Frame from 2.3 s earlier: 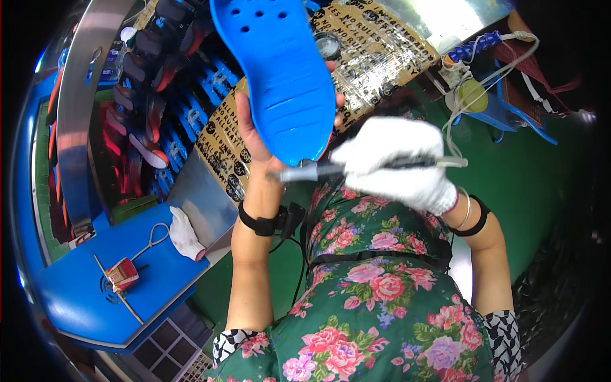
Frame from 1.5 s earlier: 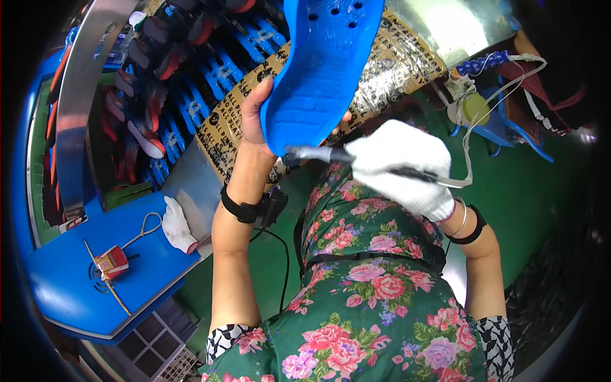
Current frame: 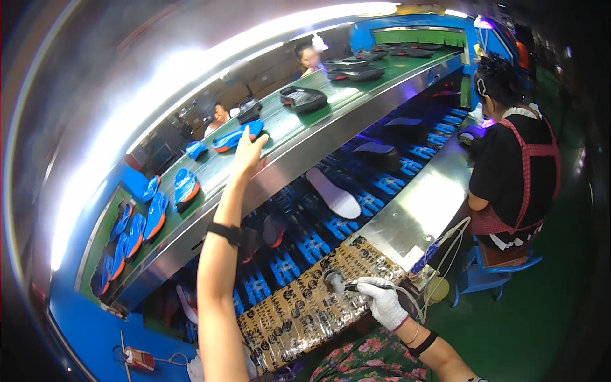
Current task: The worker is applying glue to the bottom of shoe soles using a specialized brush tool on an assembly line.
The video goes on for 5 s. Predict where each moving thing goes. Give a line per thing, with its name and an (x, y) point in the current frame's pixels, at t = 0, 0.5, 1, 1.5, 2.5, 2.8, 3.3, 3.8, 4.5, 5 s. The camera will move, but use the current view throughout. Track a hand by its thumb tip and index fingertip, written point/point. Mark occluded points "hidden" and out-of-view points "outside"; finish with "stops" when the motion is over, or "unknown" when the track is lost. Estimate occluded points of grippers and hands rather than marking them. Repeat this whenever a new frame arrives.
glue brush with feed tube: (351, 286) (353, 285) (344, 286) (346, 281) (346, 273) (344, 273) (342, 273) (342, 271) (343, 275) (323, 338)
blue shoe sole with orange trim: (238, 137) (230, 139) (205, 154) (243, 317) (291, 339) (304, 337) (313, 339) (302, 356) (296, 349) (324, 360)
left hand: (257, 139)/(239, 131) (250, 145)/(237, 128) (182, 166)/(186, 163) (227, 312)/(243, 295) (301, 322)/(295, 303) (319, 326)/(309, 303) (327, 336)/(322, 310) (318, 338)/(318, 321) (272, 319)/(308, 311) (291, 346)/(336, 344)
right hand: (357, 288)/(355, 282) (359, 287)/(356, 282) (349, 284)/(345, 280) (352, 276)/(350, 271) (358, 270)/(356, 267) (356, 272)/(352, 267) (353, 274)/(349, 267) (355, 269)/(349, 264) (353, 277)/(349, 271) (334, 336)/(327, 331)

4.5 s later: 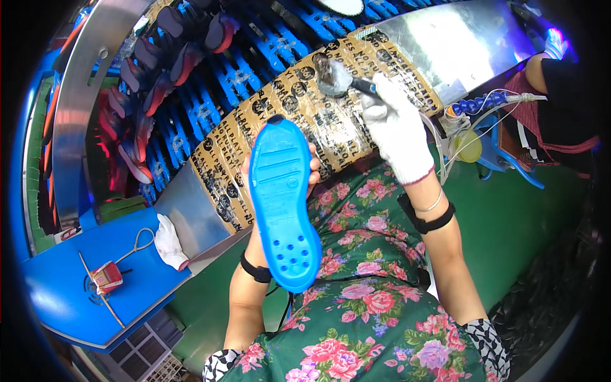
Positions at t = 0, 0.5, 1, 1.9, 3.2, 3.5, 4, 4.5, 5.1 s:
glue brush with feed tube: (363, 86) (330, 191) (335, 187) (320, 183) (327, 177) (324, 188) (326, 212) (328, 209) (314, 219)
blue shoe sole with orange trim: (284, 202) (318, 211) (306, 171) (315, 169) (296, 135) (284, 142) (270, 142) (274, 133) (304, 140)
left hand: (244, 153)/(301, 137) (272, 190)/(335, 188) (256, 160)/(308, 142) (273, 160)/(305, 128) (245, 134)/(302, 113) (231, 148)/(316, 129) (221, 146)/(293, 116) (217, 131)/(289, 104) (250, 100)/(328, 111)
right hand: (379, 92)/(372, 82) (347, 189)/(335, 178) (346, 201)/(345, 178) (332, 200)/(327, 185) (338, 211)/(328, 208) (337, 220)/(332, 213) (342, 222)/(344, 218) (338, 231)/(334, 228) (334, 242)/(326, 237)

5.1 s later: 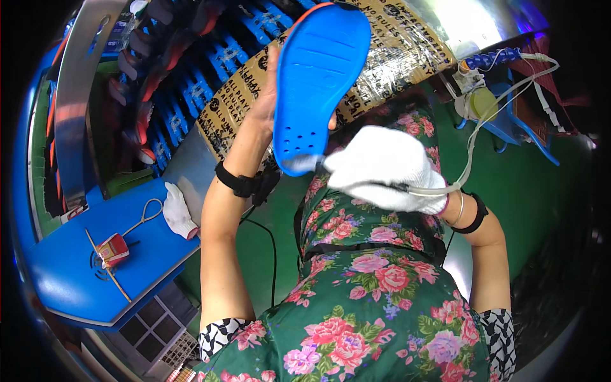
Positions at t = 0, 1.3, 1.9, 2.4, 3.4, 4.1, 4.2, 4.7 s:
glue brush with feed tube: (325, 166) (340, 100) (323, 51) (319, 106) (330, 159) (334, 159) (337, 149) (336, 154)
blue shoe sole with orange trim: (313, 88) (302, 110) (320, 104) (307, 96) (275, 68) (299, 54) (301, 56) (325, 61)
left hand: (254, 50)/(338, 59) (265, 122)/(321, 93) (294, 119)/(334, 96) (283, 114)/(332, 90) (236, 87)/(320, 45) (237, 70)/(330, 43) (238, 71)/(330, 44) (255, 70)/(335, 56)
right hand: (348, 194)/(339, 186) (353, 120)/(355, 96) (344, 103)/(332, 77) (348, 141)/(338, 123) (352, 176)/(347, 168) (353, 175)/(352, 162) (355, 170)/(353, 158) (357, 183)/(347, 178)

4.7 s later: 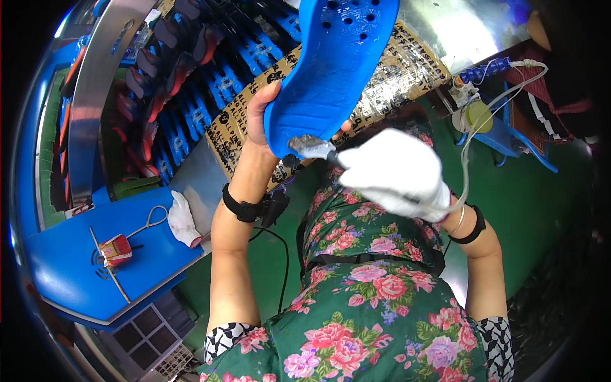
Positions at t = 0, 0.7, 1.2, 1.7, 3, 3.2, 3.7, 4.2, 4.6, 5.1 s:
glue brush with feed tube: (336, 158) (374, 59) (398, 82) (363, 92) (387, 76) (355, 98) (358, 111) (344, 70) (330, 94) (351, 87)
blue shoe sole with orange trim: (327, 74) (333, 97) (111, 69) (91, 22) (91, 22) (91, 22) (91, 22) (91, 22) (91, 22) hidden
black shoe sole: hidden hidden hidden hidden (292, 149) (329, 165) (335, 148) (337, 112) (347, 108) (336, 107)
left hand: (264, 80)/(335, 70) (293, 102)/(347, 100) (78, 151)/(147, 41) unknown
right hand: (356, 186)/(346, 179) (383, 93)/(380, 81) (413, 92)/(413, 78) (380, 94)/(376, 83) (411, 79)/(405, 62) (385, 93)/(375, 78) (378, 121)/(373, 97) (363, 98)/(364, 86) (354, 128)/(342, 102) (367, 136)/(364, 112)

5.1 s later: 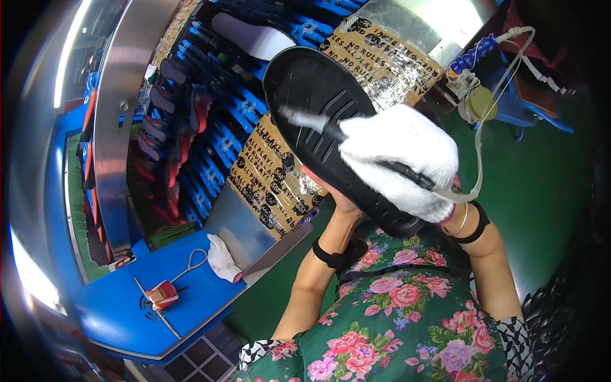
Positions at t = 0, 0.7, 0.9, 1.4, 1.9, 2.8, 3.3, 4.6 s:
glue brush with feed tube: (334, 132) (345, 151) (346, 188) (349, 184) (358, 188) (363, 211) (361, 197) (355, 214)
black shoe sole: (334, 141) (322, 136) (323, 132) (314, 128) (300, 132) (298, 132) (306, 129) (364, 141)
left hand: (302, 168)/(332, 127) (305, 161)/(324, 139) (307, 160)/(334, 136) (294, 152)/(356, 138) (251, 159)/(318, 110) (239, 154)/(303, 112) (234, 137)/(314, 89) (336, 92)/(384, 137)
right hand: (360, 173)/(350, 154) (367, 186)/(356, 174) (368, 200)/(359, 189) (371, 207)/(362, 200) (374, 211)/(372, 205) (380, 226)/(378, 218) (378, 219)/(373, 212) (378, 236)/(364, 231)

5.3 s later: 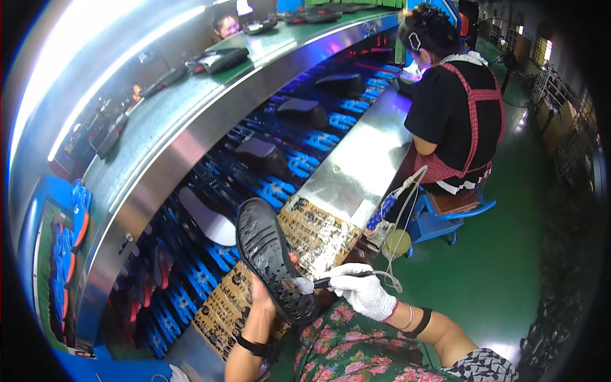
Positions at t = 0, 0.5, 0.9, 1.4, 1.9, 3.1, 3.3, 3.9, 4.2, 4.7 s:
glue brush with feed tube: (323, 283) (318, 289) (307, 300) (308, 283) (291, 257) (292, 283) (291, 300) (293, 319) (298, 321) (308, 316)
black shoe sole: (274, 261) (268, 314) (288, 315) (302, 288) (300, 290) (275, 283) (271, 277) (262, 270) (261, 268) (255, 270)
left hand: (251, 259)/(281, 250) (267, 317)/(281, 300) (261, 318)/(291, 300) (270, 303)/(321, 285) (273, 316)/(322, 287) (261, 309)/(285, 275) (254, 308)/(284, 269) (245, 299)/(291, 253) (237, 301)/(277, 246) (234, 298)/(272, 245)
right hand: (335, 283)/(327, 276) (325, 286)/(318, 282) (318, 295)/(311, 287) (321, 292)/(321, 283) (309, 276)/(300, 267) (307, 302)/(298, 294) (309, 308)/(303, 302) (309, 323)/(301, 315) (315, 328)/(307, 322) (323, 329)/(320, 322)

